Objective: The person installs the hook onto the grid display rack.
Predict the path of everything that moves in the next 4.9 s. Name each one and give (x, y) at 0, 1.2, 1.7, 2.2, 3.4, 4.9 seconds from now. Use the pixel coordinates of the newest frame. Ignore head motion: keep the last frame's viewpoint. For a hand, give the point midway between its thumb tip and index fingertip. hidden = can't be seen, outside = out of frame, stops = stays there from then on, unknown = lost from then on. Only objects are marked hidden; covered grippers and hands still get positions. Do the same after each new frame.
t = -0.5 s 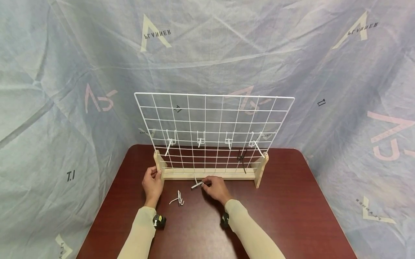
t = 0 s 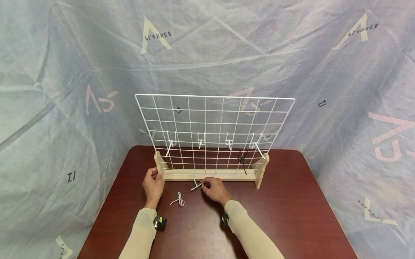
white metal hook: (196, 186) (197, 192) (197, 192) (196, 192) (197, 192) (199, 196)
right hand: (201, 185) (200, 197) (198, 199) (199, 197) (200, 195) (203, 192)

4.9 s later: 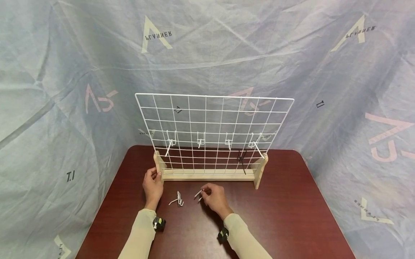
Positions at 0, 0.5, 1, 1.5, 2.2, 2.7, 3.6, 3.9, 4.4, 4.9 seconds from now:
white metal hook: (198, 195) (197, 190) (197, 186) (197, 182) (201, 171) (205, 165) (211, 155) stops
right hand: (202, 192) (201, 188) (200, 185) (201, 181) (204, 173) (207, 167) (212, 158) (212, 158) (212, 161) (212, 163)

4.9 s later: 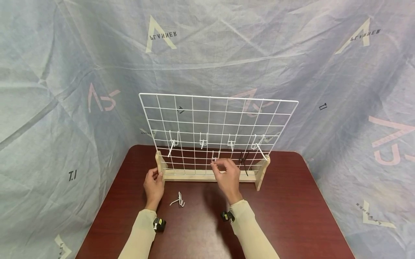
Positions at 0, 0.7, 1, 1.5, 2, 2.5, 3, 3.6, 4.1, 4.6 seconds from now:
right hand: (214, 164) (215, 167) (215, 171) (213, 179) (206, 185) (196, 192) (188, 198) (182, 204) (182, 205) (185, 200)

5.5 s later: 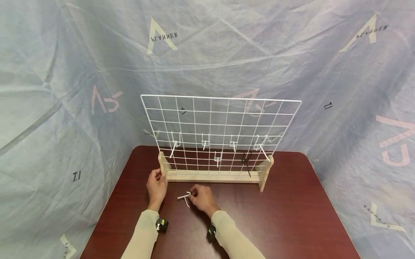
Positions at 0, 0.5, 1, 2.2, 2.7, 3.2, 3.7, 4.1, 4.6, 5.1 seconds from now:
white metal hook: (185, 197) (185, 195) (185, 196) (185, 196) (188, 197) (191, 197) (192, 197) (193, 194) (191, 189) (191, 183)
right hand: (190, 195) (188, 194) (189, 198) (190, 199) (192, 199) (195, 196) (196, 193) (196, 190) (195, 185) (194, 179)

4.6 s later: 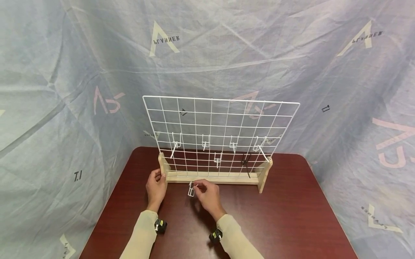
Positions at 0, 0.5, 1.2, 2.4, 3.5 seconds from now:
white metal hook: (191, 189) (191, 184) (189, 171) (189, 156) (190, 158)
right hand: (194, 186) (194, 180) (191, 169) (187, 158) (187, 166)

